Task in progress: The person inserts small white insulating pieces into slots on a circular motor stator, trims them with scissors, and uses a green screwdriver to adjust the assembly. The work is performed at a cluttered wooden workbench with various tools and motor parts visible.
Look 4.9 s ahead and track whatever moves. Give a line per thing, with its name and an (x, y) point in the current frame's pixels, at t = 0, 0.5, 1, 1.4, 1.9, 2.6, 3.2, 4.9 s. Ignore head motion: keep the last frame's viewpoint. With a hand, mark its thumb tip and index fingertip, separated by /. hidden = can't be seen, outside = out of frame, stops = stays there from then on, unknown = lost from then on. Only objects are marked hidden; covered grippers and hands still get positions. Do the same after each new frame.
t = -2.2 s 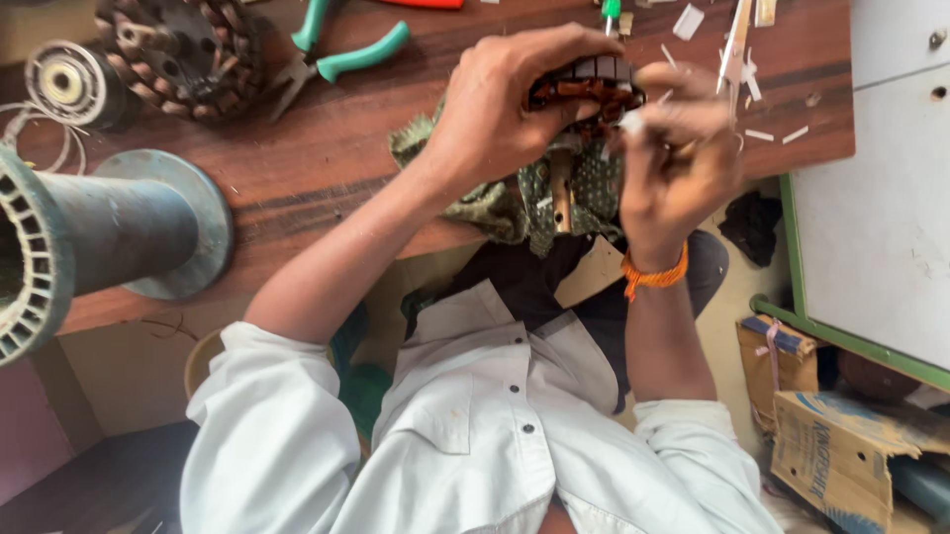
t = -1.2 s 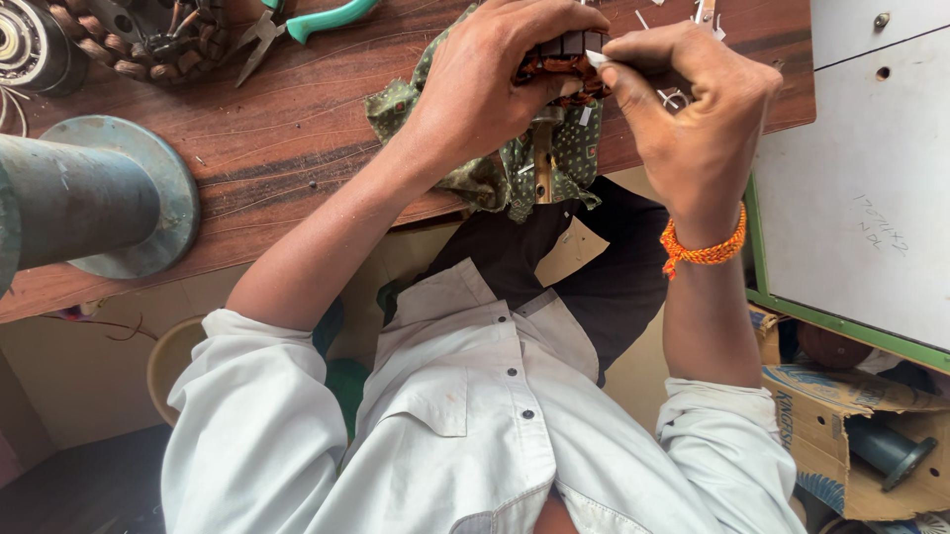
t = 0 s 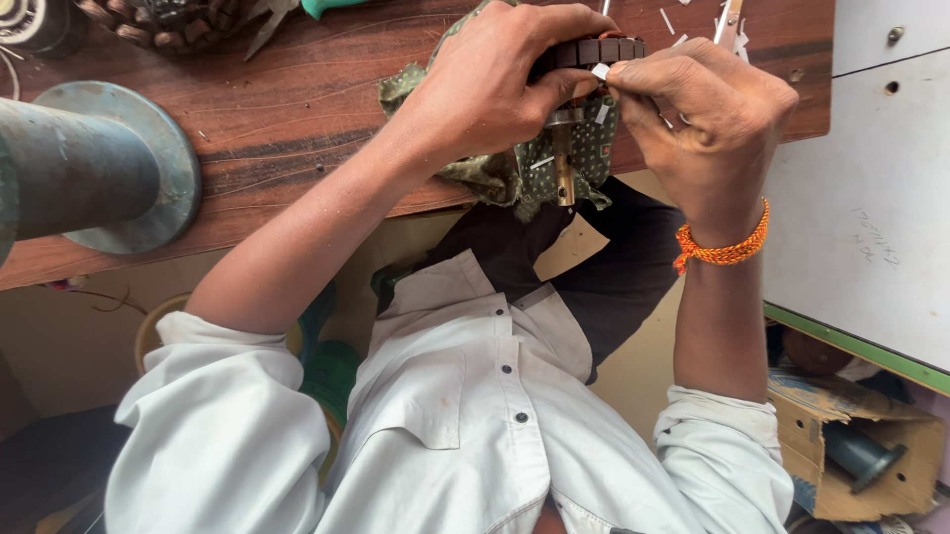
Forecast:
motor stator with orange copper coils: (579, 65) (599, 51) (600, 63) (560, 122) (562, 126) (552, 127) (551, 122) (550, 105)
small white insulating paper piece: (601, 71) (623, 62) (595, 118) (576, 155) (570, 167) hidden hidden hidden
left hand: (586, 82)/(600, 24) (612, 70)/(615, 20) (594, 94)/(603, 43) (552, 165)/(566, 97) (552, 166)/(555, 117) (564, 177)/(547, 131) (574, 180)/(568, 129) (583, 145)/(559, 107)
right hand: (615, 80)/(623, 72) (652, 85)/(636, 72) (607, 90)/(621, 77) (566, 170)/(597, 105) (567, 178)/(586, 116) (568, 175)/(583, 137) (578, 177)/(598, 113) outside

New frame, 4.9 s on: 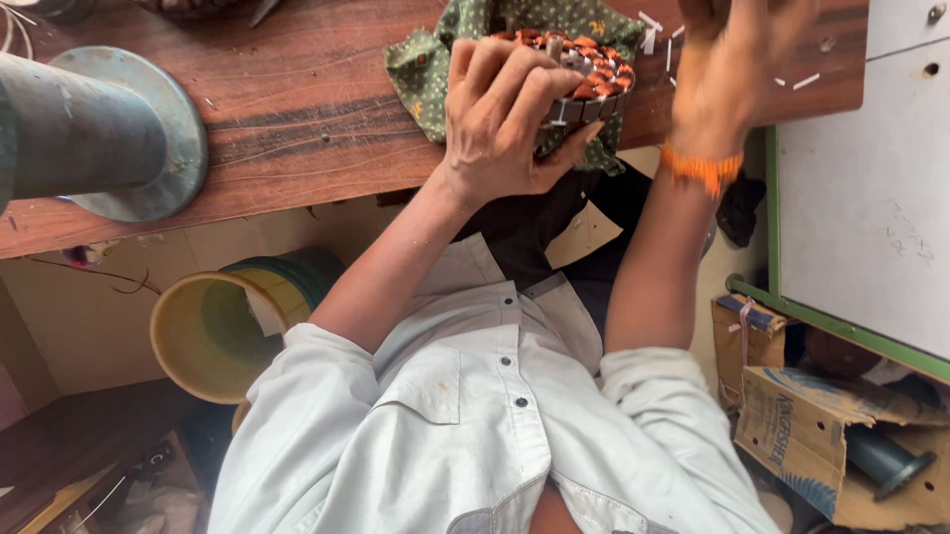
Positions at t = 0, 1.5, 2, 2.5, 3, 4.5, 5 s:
motor stator with orange copper coils: (564, 74) (575, 68) (572, 70) (569, 71) (562, 74) (590, 45) (585, 45)
green-handled screwdriver: hidden (709, 148) (719, 85) (694, 106) (670, 119) (667, 174) (770, 25)
left hand: (598, 118)/(573, 76) (615, 129)/(628, 67) (605, 138)/(616, 74) (618, 135)/(623, 70) (623, 133)/(630, 67) (579, 81)/(629, 29) (581, 96)/outside
right hand: outside (656, 147)/(694, 119) (647, 100)/(680, 78) (631, 90)/(652, 70) (618, 96)/(644, 79) (630, 126)/(650, 120) (701, 35)/(714, 15)

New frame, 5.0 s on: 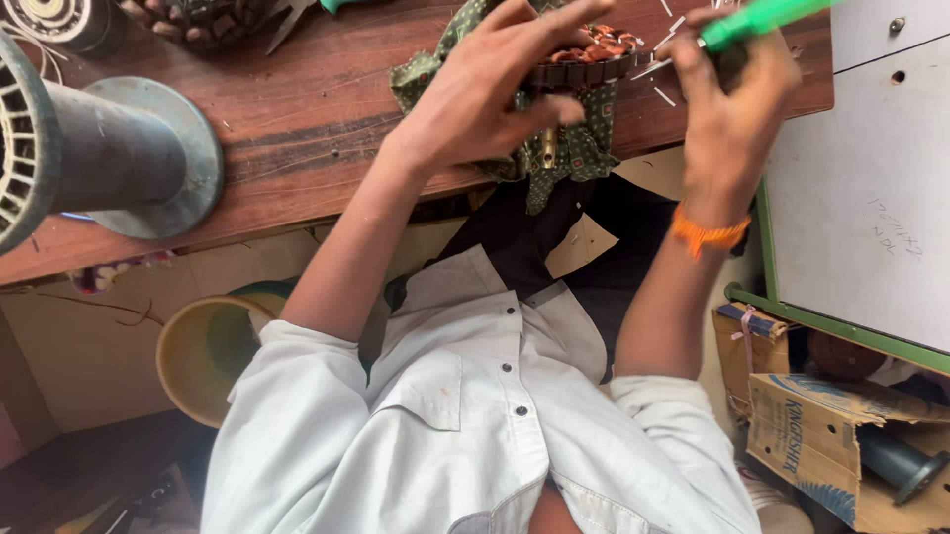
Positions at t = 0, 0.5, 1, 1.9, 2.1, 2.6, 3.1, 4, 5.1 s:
small white insulating paper piece: hidden hidden hidden (655, 240) (626, 244) (603, 253) (605, 234) (613, 194) (575, 235)
green-handled screwdriver: (735, 27) outside stops
metal scissors: (710, 21) (710, 21) (710, 21) (710, 21) (710, 21) (710, 21) (681, 116) (643, 242) (754, 228)
left hand: (571, 108)/(590, 13) (553, 107)/(567, 44) (546, 88)/outside (647, 253)/(662, 208) (638, 236)/(648, 208) (604, 261)/(613, 237) (602, 238)/(606, 223) (617, 178)/(616, 176) (574, 240)/(573, 221)
right hand: (678, 49)/(688, 30) (708, 13)/(704, 12) outside (670, 242)/(682, 216) (634, 243)/(634, 233) (606, 253)/(612, 258) (703, 102)/(731, 114) (566, 339)/(549, 274) (590, 250)/(609, 215)

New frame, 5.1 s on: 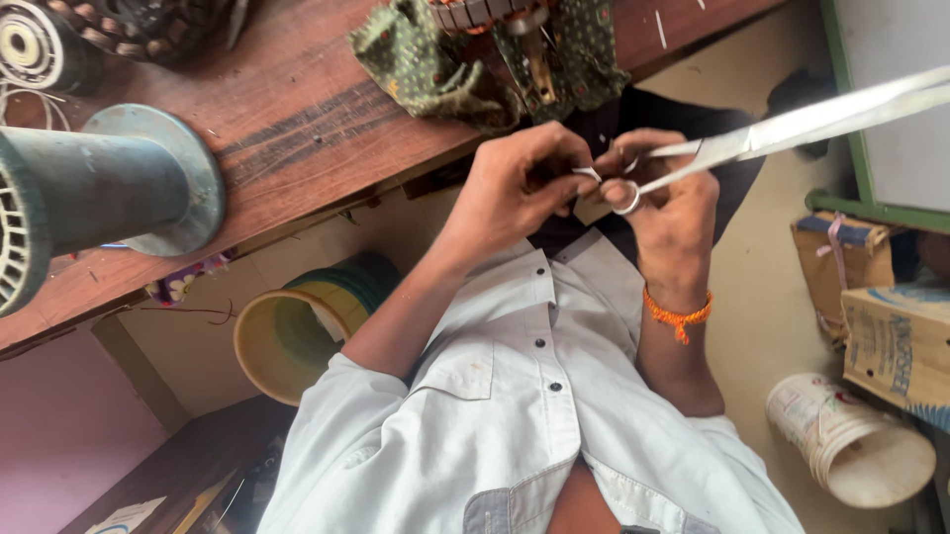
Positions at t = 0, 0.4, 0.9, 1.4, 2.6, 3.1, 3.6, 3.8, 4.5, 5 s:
small white insulating paper piece: (588, 174) (595, 181) hidden hidden (595, 102) (592, 100) (592, 93) (611, 63) (605, 96) (589, 101)
metal scissors: (750, 141) (718, 189) (753, 161) (854, 131) (609, 163) (606, 156) (619, 154) (724, 104) (608, 168) (596, 175)
left hand: (588, 179)/(584, 158) (606, 189)/(604, 181) (614, 189)/(629, 173) (611, 160)/(651, 137) (591, 82)/(594, 73) (587, 78)/(590, 72) (589, 68)/(594, 64) (580, 75)/(583, 68) (587, 90)/(594, 69) (579, 87)/(585, 85)
right hand: (606, 188)/(628, 142) (597, 192)/(623, 180) (610, 164)/(632, 151) (643, 168)/(670, 141) (593, 292)/(570, 226) (594, 292)/(574, 230) (607, 262)/(600, 239) (632, 250)/(623, 202) (580, 289)/(568, 225) (588, 291)/(571, 243)

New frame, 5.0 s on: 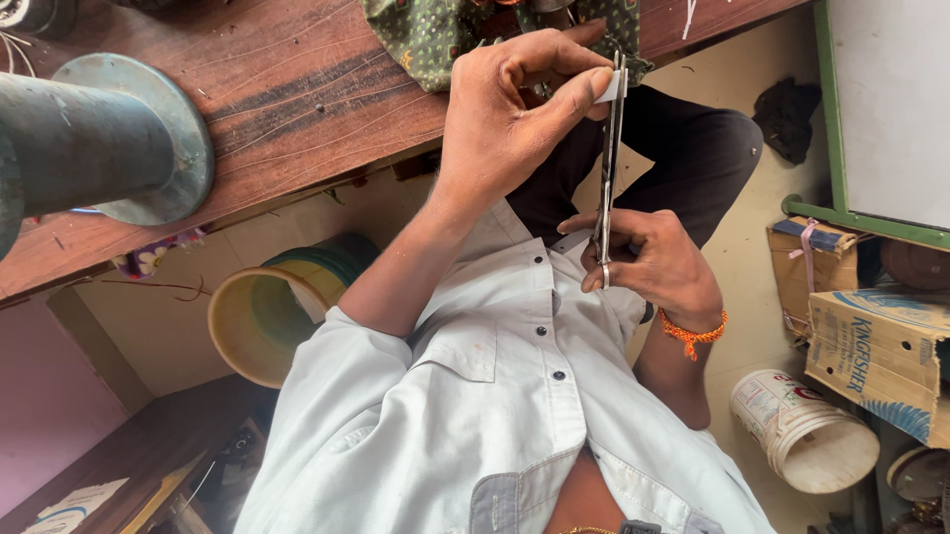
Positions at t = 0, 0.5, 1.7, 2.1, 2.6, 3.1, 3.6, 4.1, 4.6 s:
small white insulating paper piece: (610, 86) (591, 52) (578, 121) (583, 121) (573, 108) (604, 96) (583, 105) (576, 118) (556, 121)
metal scissors: (610, 163) (668, 129) outside stops
left hand: (602, 71)/(607, 69) (580, 56)/(593, 27) (566, 120)/(568, 112) (576, 117)/(581, 113) (552, 115)/(558, 104) (597, 103)/(595, 83) (568, 117)/(566, 100) (567, 116)/(569, 111) (550, 120)/(543, 112)
right hand: (588, 280)/(571, 232) (629, 236)/(619, 199) (579, 120)/(594, 109) (589, 121)/(601, 115) (579, 101)/(585, 96) (621, 105)/(620, 86) (582, 102)/(600, 92) (569, 115)/(597, 109) (561, 116)/(578, 101)

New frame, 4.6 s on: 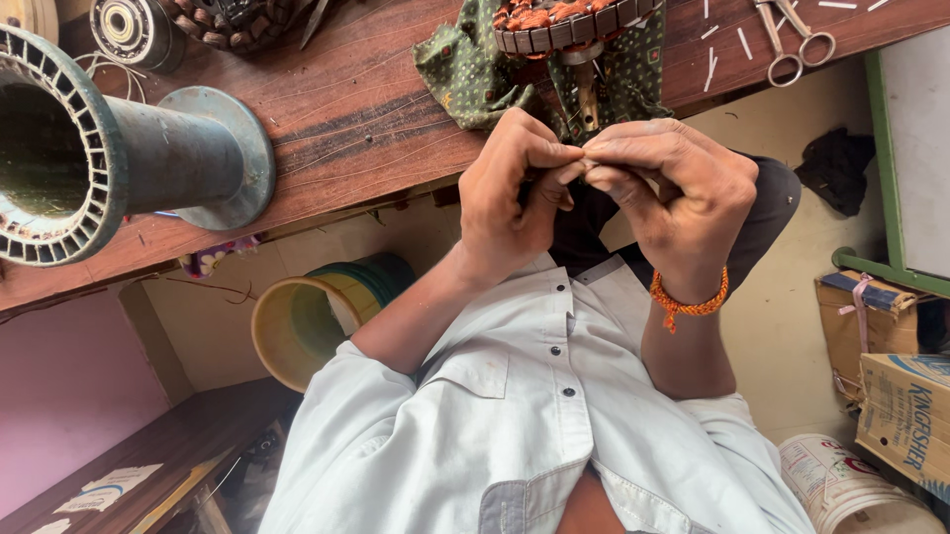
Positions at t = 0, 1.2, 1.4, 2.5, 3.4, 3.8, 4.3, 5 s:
motor stator with orange copper coils: (573, 15) (573, 15) (573, 15) outside outside outside (595, 6) outside
small white insulating paper piece: (585, 160) (581, 196) (575, 185) outside outside outside (626, 12) (637, 7)
left hand: (579, 159)/(573, 152) (580, 212)/(580, 180) (577, 196)/(568, 182) (600, 28)/outside (599, 17)/outside (601, 14)/outside (609, 28)/outside (629, 22)/outside
right hand: (590, 156)/(606, 143) (605, 193)/(590, 188) (594, 182)/(580, 180) outside outside outside (648, 12)/outside (646, 17)/(641, 6)

